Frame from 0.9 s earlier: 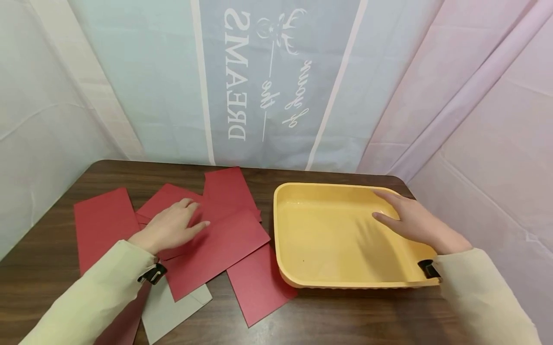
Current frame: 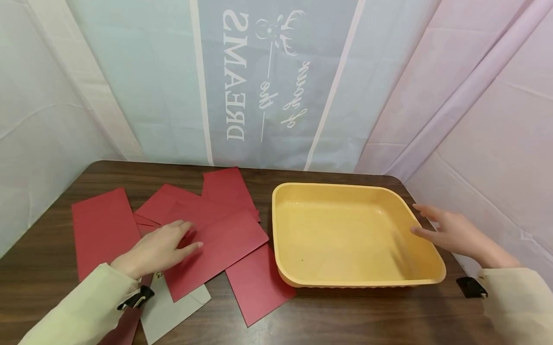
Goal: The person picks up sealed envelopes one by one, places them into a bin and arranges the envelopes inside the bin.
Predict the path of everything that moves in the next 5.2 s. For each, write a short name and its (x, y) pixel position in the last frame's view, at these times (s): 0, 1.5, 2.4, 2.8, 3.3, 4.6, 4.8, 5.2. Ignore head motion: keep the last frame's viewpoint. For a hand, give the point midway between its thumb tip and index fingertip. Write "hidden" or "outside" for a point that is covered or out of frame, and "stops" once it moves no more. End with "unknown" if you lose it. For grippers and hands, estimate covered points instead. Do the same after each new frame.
red envelope: (215, 253) (215, 253) (215, 253) (217, 252) (217, 252) (216, 246) (216, 246) (214, 237)
left hand: (199, 240) (196, 253) (189, 255) (190, 262) (189, 263) (179, 243) (180, 241) (179, 231)

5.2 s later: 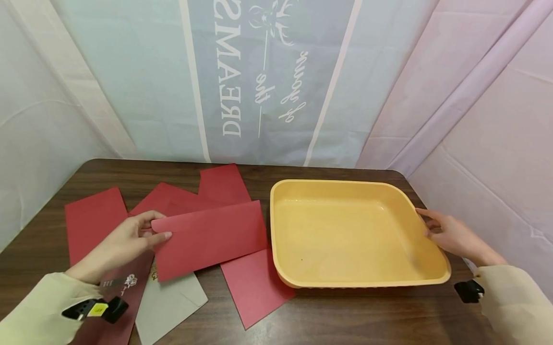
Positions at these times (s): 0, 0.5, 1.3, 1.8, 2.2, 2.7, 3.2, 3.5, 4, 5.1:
red envelope: (210, 239) (207, 228) (226, 199) (274, 202) (299, 211) (314, 212) (322, 218) (326, 225) (327, 233) (331, 236)
left hand: (173, 233) (170, 220) (186, 186) (241, 185) (267, 192) (288, 192) (301, 197) (302, 202) (299, 214) (305, 222)

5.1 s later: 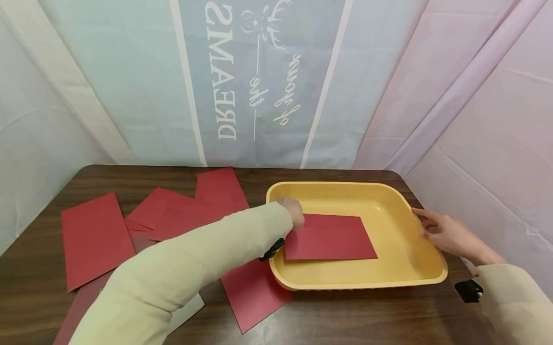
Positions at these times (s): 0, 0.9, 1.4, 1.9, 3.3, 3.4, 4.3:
red envelope: (191, 214) (191, 214) (191, 214) (191, 214) (205, 225) (205, 225) (210, 230)
left hand: (301, 224) (286, 203) (257, 194) (216, 206) (184, 226) (184, 226) (189, 227)

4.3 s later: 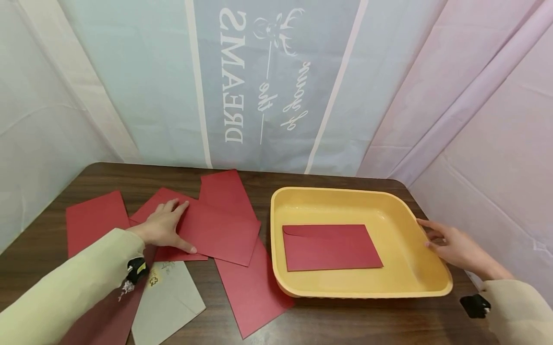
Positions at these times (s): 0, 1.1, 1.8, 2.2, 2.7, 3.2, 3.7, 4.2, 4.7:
red envelope: (215, 232) (218, 233) (214, 224) (213, 217) (208, 209) (209, 196) (216, 187) (246, 194) (276, 207)
left hand: (193, 228) (196, 221) (185, 208) (180, 196) (174, 187) (168, 177) (171, 167) (203, 173) (238, 182)

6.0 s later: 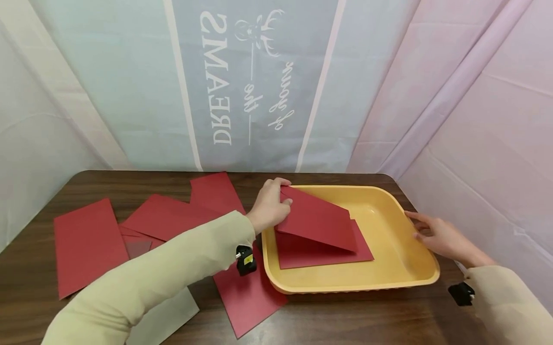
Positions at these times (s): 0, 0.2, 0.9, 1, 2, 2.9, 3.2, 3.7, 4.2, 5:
red envelope: (315, 218) (319, 221) (323, 232) (323, 233) (324, 241) stops
left hand: (295, 192) (301, 195) (297, 214) (297, 215) (295, 227) (272, 205) (236, 211) (201, 218) (165, 215) (165, 222)

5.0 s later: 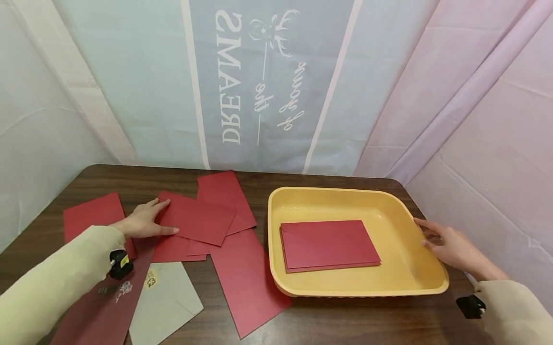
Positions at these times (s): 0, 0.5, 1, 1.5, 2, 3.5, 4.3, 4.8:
red envelope: (192, 219) (201, 216) (205, 217) (206, 219) (209, 214) (214, 203) (226, 187) (265, 199)
left hand: (173, 218) (183, 220) (178, 217) (178, 216) (182, 210) (185, 188) (191, 172) (233, 186)

